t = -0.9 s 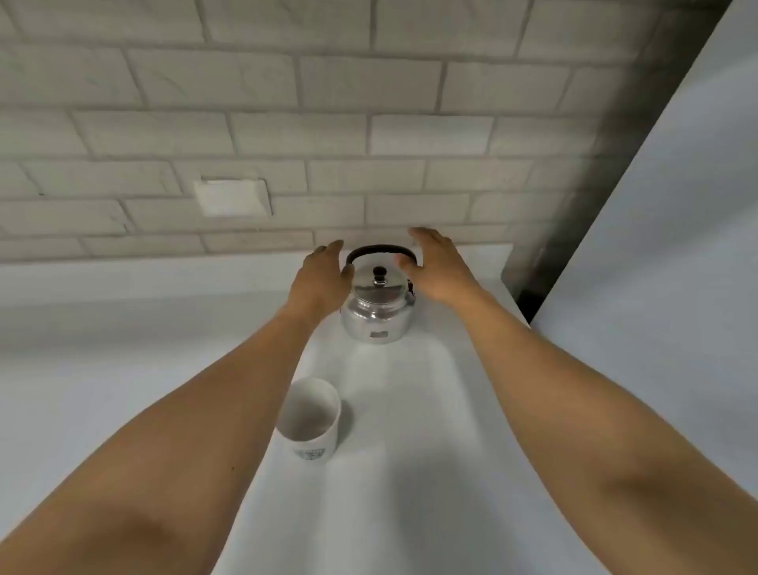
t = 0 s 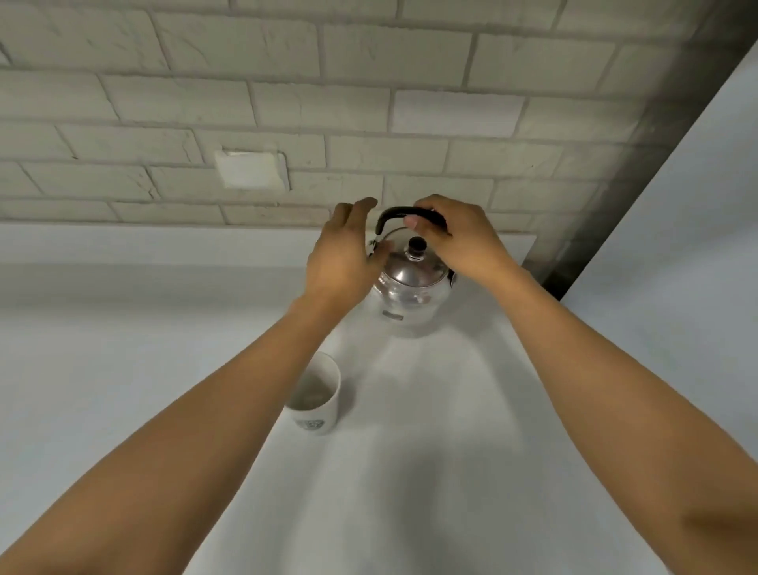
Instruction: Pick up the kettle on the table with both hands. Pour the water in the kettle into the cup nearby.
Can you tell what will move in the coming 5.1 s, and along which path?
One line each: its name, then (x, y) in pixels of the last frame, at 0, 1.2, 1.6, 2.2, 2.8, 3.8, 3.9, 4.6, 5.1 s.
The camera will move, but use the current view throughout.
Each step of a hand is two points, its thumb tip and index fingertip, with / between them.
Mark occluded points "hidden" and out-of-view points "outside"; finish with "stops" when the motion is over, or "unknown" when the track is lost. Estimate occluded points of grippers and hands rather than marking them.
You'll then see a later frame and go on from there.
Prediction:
silver kettle with black handle: (411, 280) (431, 414) (432, 414) (434, 404) (434, 391) (436, 382) (436, 382) (435, 374) (437, 373)
left hand: (389, 240)/(374, 205) (433, 426)/(400, 357) (428, 414)/(392, 352) (419, 405)/(380, 346) (419, 395)/(387, 339) (417, 383)/(388, 330) (419, 384)/(390, 331) (415, 376)/(390, 327) (415, 374)/(390, 325)
right hand: (409, 216)/(410, 216) (364, 329)/(373, 310) (338, 331)/(351, 307) (312, 335)/(327, 311) (306, 329)/(321, 305) (301, 326)/(314, 299) stops

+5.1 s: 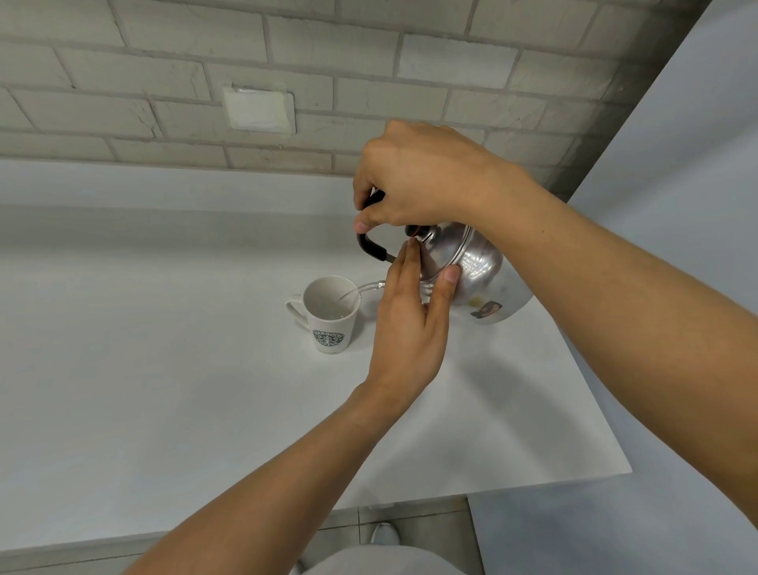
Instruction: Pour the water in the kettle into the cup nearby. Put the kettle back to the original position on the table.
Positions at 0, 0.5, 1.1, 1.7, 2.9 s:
silver kettle with black handle: (463, 261) (455, 269) (446, 304) (430, 251) (392, 219)
left hand: (446, 262)/(418, 232) (443, 271)/(409, 238) (407, 279)/(392, 267) (394, 188)/(401, 185) (374, 181)/(367, 166)
right hand: (347, 224)/(354, 207) (348, 225)/(356, 205) (433, 222)/(437, 204) (475, 184)/(468, 170) (424, 191)/(421, 182)

